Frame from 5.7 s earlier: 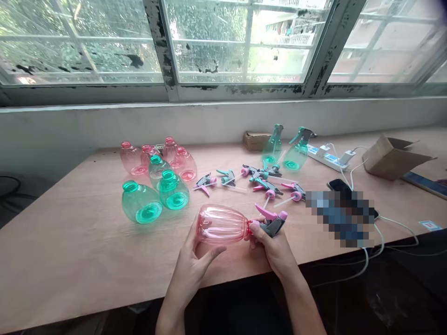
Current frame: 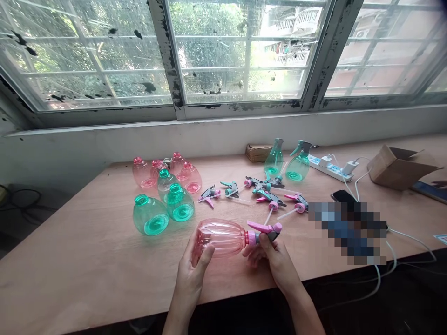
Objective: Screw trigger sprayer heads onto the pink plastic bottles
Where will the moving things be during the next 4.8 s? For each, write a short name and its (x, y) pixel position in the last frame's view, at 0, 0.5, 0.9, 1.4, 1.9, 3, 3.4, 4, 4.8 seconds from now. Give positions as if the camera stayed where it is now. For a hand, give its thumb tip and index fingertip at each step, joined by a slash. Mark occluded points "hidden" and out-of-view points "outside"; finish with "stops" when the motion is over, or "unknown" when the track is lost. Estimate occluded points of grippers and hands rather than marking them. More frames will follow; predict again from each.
pink plastic bottle: (222, 237) (222, 238) (225, 240) (232, 233) (262, 207) (248, 165) stops
pink and grey trigger sprayer: (265, 234) (265, 231) (268, 230) (271, 222) (315, 208) (251, 146) stops
pink and grey trigger sprayer: (253, 183) (253, 183) (253, 183) (253, 183) (253, 183) (251, 186) (250, 187) (241, 194) (245, 192)
left hand: (211, 242)/(203, 225) (211, 243)/(205, 226) (211, 243)/(202, 227) (215, 247)/(210, 225) (223, 250)/(218, 230) (216, 253)/(220, 237) (216, 253)/(220, 239) (219, 249)/(223, 237) (144, 253)/(139, 249)
right hand: (259, 233)/(247, 258) (258, 230)/(264, 269) (257, 237)/(254, 248) (261, 229)/(259, 232) (294, 212)/(294, 214) (247, 172)/(251, 166) (247, 187)/(250, 182) (250, 193)/(246, 185) (244, 193)/(239, 189)

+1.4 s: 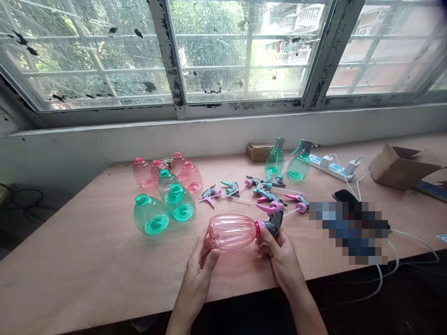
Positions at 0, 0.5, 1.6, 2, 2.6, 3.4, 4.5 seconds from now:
pink plastic bottle: (232, 232) (262, 207) (248, 164) stops
pink and grey trigger sprayer: (272, 221) (316, 208) (251, 145) stops
pink and grey trigger sprayer: (254, 181) (254, 181) (251, 185) (250, 186) (241, 193) (245, 191) (252, 184)
left hand: (215, 246)/(211, 224) (224, 249)/(218, 229) (217, 252)/(220, 236) (216, 253)/(220, 239) (219, 249)/(223, 236) (144, 252)/(139, 248) (159, 189)/(154, 181)
right hand: (261, 229)/(260, 231) (295, 212)/(295, 214) (248, 171)/(252, 165) (248, 186)/(250, 181) (250, 192)/(247, 184) (245, 192)/(239, 189) (250, 184)/(248, 175)

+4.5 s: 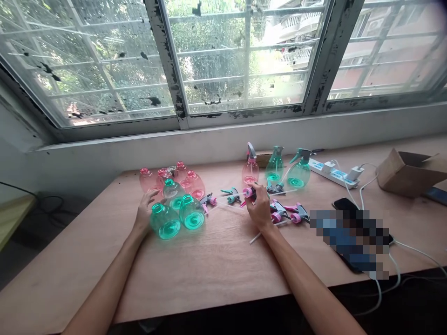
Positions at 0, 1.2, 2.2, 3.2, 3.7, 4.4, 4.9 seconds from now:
pink plastic bottle: (161, 182) (158, 187) (115, 201) (126, 202) (125, 205) stops
pink and grey trigger sprayer: (250, 194) (245, 196) hidden (237, 192) (235, 194) (238, 199) (237, 199)
left hand: (163, 198)/(159, 190) (163, 188)/(159, 183) (130, 208)/(97, 199) (135, 210)/(109, 202) (134, 212)/(111, 203) stops

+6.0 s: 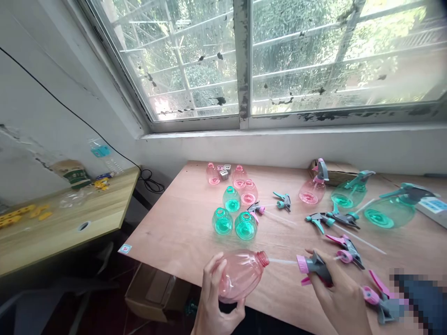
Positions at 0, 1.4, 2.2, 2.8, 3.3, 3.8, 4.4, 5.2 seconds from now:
pink plastic bottle: (239, 274) (286, 296) (340, 301) (273, 256) (278, 257) (267, 267) (260, 250) (267, 255)
pink and grey trigger sprayer: (316, 268) (340, 326) (327, 310) (316, 296) (328, 297) (316, 301) (301, 270) (304, 276)
left hand: (234, 294)/(226, 263) (272, 325)/(289, 279) (356, 314)/(327, 255) (273, 274)/(270, 230) (280, 264)/(277, 247) (262, 264)/(262, 248) (258, 260)/(250, 224) (267, 274)/(249, 230)
right hand: (310, 270)/(307, 255) (321, 318)/(322, 303) unknown

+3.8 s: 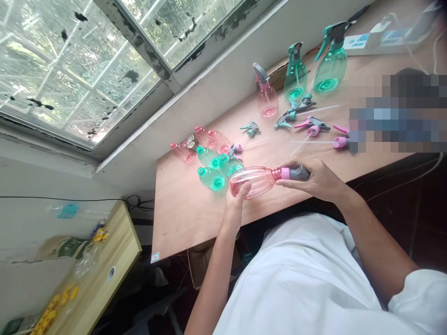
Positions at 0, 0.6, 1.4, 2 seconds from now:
pink plastic bottle: (253, 181) (245, 176) (254, 177) (255, 180)
pink and grey trigger sprayer: (295, 173) (278, 164) (285, 168) (290, 175)
left hand: (247, 181)/(245, 174) (244, 182)/(229, 166) (261, 188)/(232, 171) (262, 188)/(236, 171)
right hand: (277, 183)/(279, 174) (265, 173)/(268, 168) (274, 173)/(273, 171) (276, 179)/(276, 174)

